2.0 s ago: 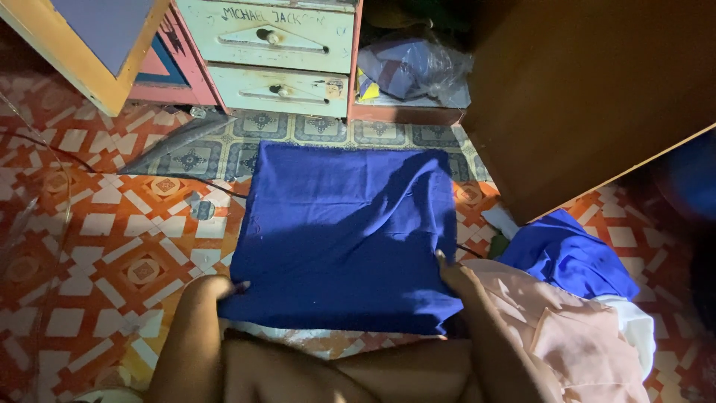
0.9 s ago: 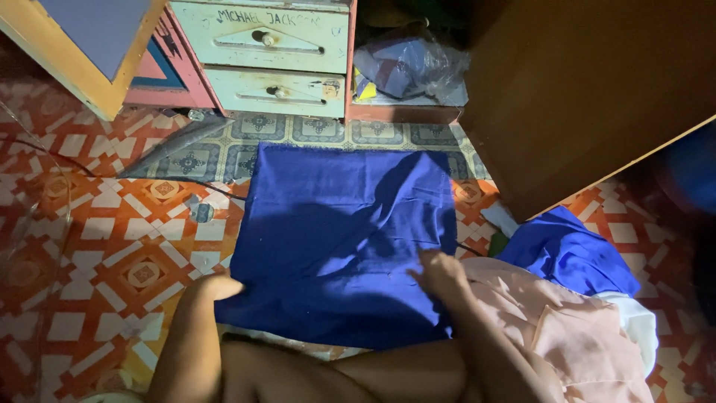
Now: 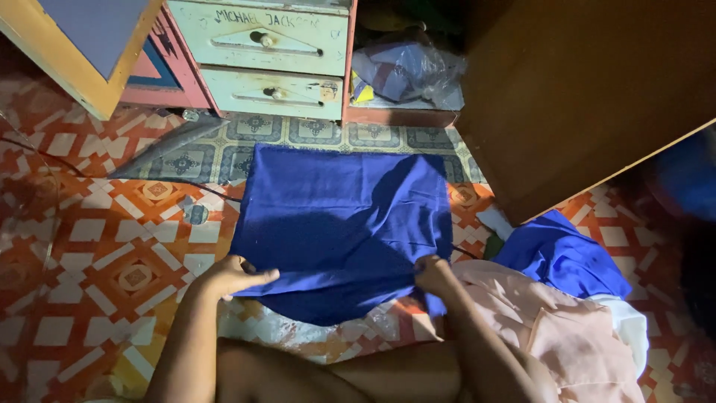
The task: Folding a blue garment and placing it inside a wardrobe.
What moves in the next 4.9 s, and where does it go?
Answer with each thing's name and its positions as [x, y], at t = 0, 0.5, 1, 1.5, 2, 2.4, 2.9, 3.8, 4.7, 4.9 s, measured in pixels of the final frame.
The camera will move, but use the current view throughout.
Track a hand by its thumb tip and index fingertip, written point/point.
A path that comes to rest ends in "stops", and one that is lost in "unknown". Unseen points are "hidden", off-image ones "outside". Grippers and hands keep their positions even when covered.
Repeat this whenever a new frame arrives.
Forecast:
dark blue garment: [345, 233] [348, 229] [347, 230] [347, 228] [347, 221] stops
left hand: [280, 276]/[252, 276] [246, 264]/[235, 269] [235, 250]/[226, 245] [248, 255]/[223, 256] [217, 259]/[213, 252] [241, 264]/[245, 258] [235, 271]/[244, 251] [225, 255]/[222, 256] [201, 234]/[210, 228] [207, 237]/[206, 226]
right hand: [415, 274]/[416, 271] [461, 256]/[459, 247] [413, 261]/[409, 249] [408, 265]/[404, 259] [450, 237]/[451, 241] [445, 257]/[447, 250] [440, 238]/[444, 235] [440, 245]/[441, 237] [454, 259]/[451, 246] [451, 258]/[451, 246]

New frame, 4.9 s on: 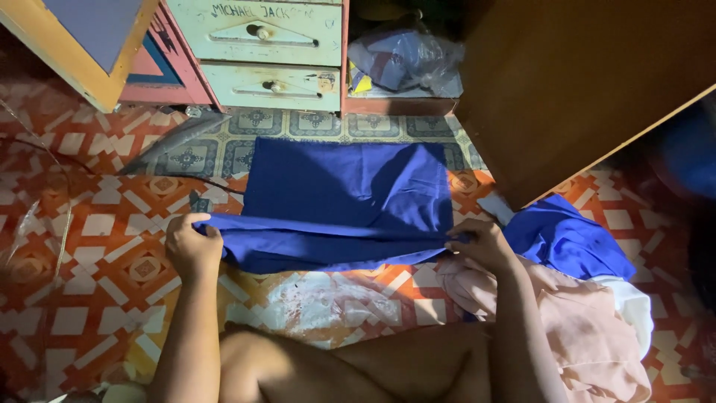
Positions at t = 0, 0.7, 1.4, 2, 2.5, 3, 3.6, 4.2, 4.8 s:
dark blue garment: [345, 208] [347, 215] [354, 221] [358, 224] [363, 219] [379, 190] [372, 178] [361, 205] [364, 184]
left hand: [208, 230]/[206, 220] [209, 232]/[196, 218] [187, 241]/[194, 229] [185, 251]/[195, 241] [177, 214]/[176, 201] [128, 171]/[156, 180] [75, 126]/[94, 127] [44, 128]/[63, 123] [11, 81]/[6, 68]
right hand: [448, 245]/[449, 233] [463, 265]/[451, 258] [478, 286]/[478, 286] [512, 262]/[520, 254] [550, 231]/[551, 227] [593, 134]/[599, 136] [651, 102]/[656, 104] [629, 126]/[626, 122] [654, 98]/[659, 93]

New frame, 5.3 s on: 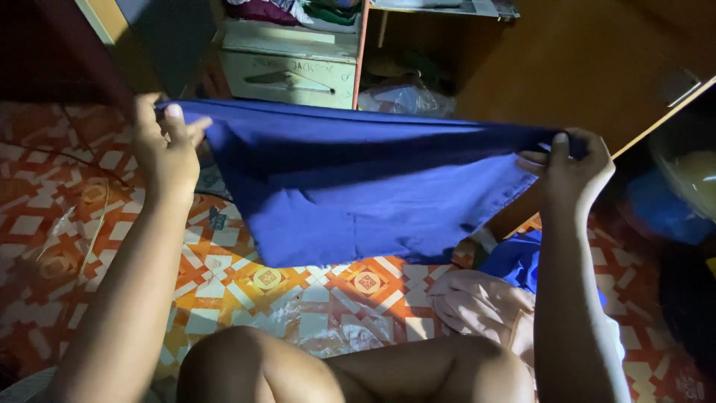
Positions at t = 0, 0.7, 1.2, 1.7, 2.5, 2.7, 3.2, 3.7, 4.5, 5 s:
dark blue garment: [365, 184] [364, 120] [363, 222] [355, 262] [358, 247] [359, 244] [358, 237] stops
left hand: [174, 107]/[171, 97] [149, 51]/[149, 53] [205, 250]/[204, 249] [213, 289]/[212, 288] [265, 205]/[257, 203] [272, 202]/[266, 203] [292, 209]/[293, 206] [348, 281]/[350, 271] [325, 260]/[324, 251] [281, 252]/[283, 256]
right hand: [562, 139]/[563, 136] [574, 103]/[579, 103] [513, 278]/[509, 270] [491, 317]/[491, 313] [462, 221]/[461, 219] [446, 212]/[445, 209] [430, 224]/[430, 220] [386, 287]/[385, 282] [390, 275]/[392, 265] [428, 270]/[437, 260]

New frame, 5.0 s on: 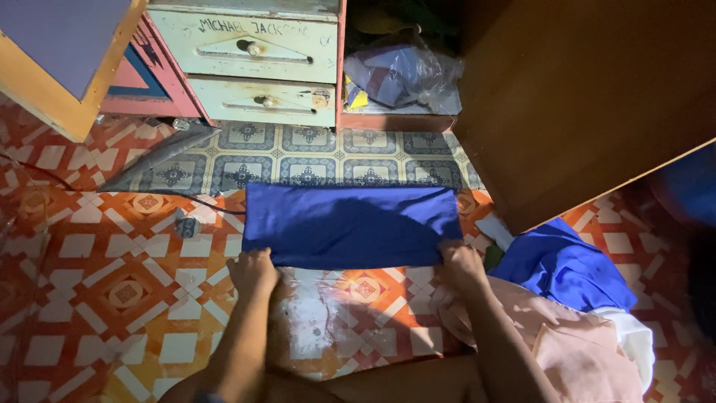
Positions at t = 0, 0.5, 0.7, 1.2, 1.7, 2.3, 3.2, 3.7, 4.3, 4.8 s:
dark blue garment: [351, 227] [359, 255] [358, 248] [355, 243] [360, 243] [359, 244] [360, 243] [353, 264] [337, 268] [311, 266]
left hand: [265, 255]/[269, 257] [270, 277]/[255, 273] [258, 254]/[248, 255] [252, 234]/[242, 232] [333, 262]/[349, 255] [306, 241]/[296, 219] [269, 243]/[258, 247] [253, 257]/[230, 251] [373, 289]/[378, 256] [339, 234]/[353, 260]
right hand: [432, 267]/[442, 253] [460, 267]/[465, 250] [466, 244]/[472, 236] [455, 219]/[462, 214] [358, 260]/[352, 240] [428, 230]/[437, 208] [445, 221]/[461, 216] [437, 244]/[452, 230] [413, 246]/[422, 226] [360, 261]/[361, 237]

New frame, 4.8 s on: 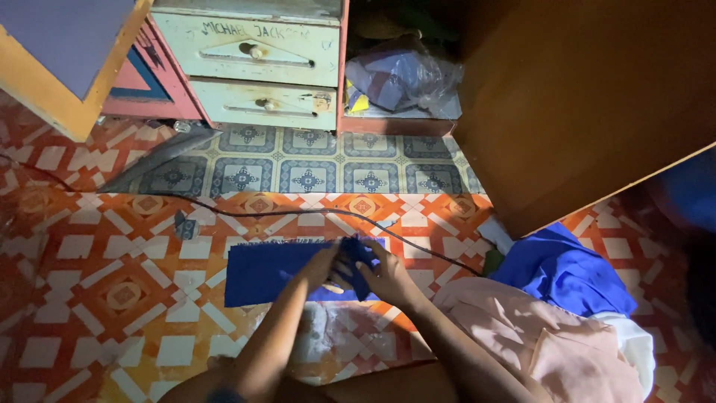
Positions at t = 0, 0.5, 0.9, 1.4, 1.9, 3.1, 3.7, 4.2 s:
dark blue garment: [311, 271] [308, 274] [309, 274] [307, 273] [307, 273] [322, 285] [314, 287] [329, 293]
left hand: [339, 239]/[353, 265] [344, 270]/[325, 263] [350, 269]/[332, 259] [349, 263]/[352, 265] [331, 285]/[342, 249] [338, 250]/[324, 262] [288, 281]/[269, 270] [332, 284]/[305, 236]
right hand: [360, 267]/[362, 242] [374, 266]/[382, 255] [375, 273]/[389, 260] [370, 273]/[375, 261] [374, 273]/[369, 250] [338, 284]/[331, 260] [344, 288]/[346, 265] [352, 281]/[350, 259]

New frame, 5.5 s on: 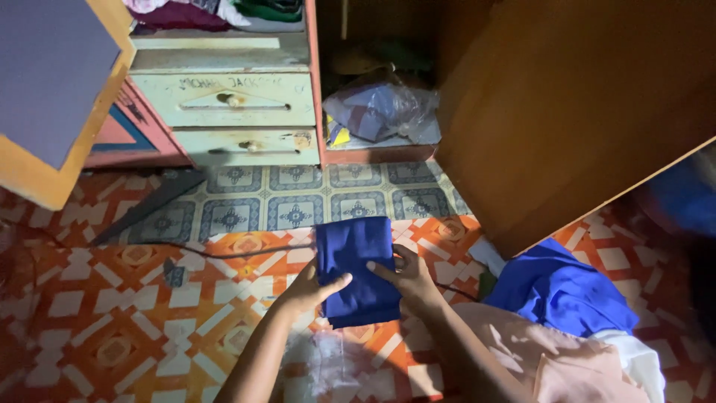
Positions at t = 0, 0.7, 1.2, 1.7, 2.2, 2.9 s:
dark blue garment: [357, 271] outside outside outside hidden hidden
left hand: [353, 278]/[338, 259] [423, 11]/outside outside outside outside outside
right hand: [365, 264]/[375, 249] [452, 6]/outside outside outside outside outside

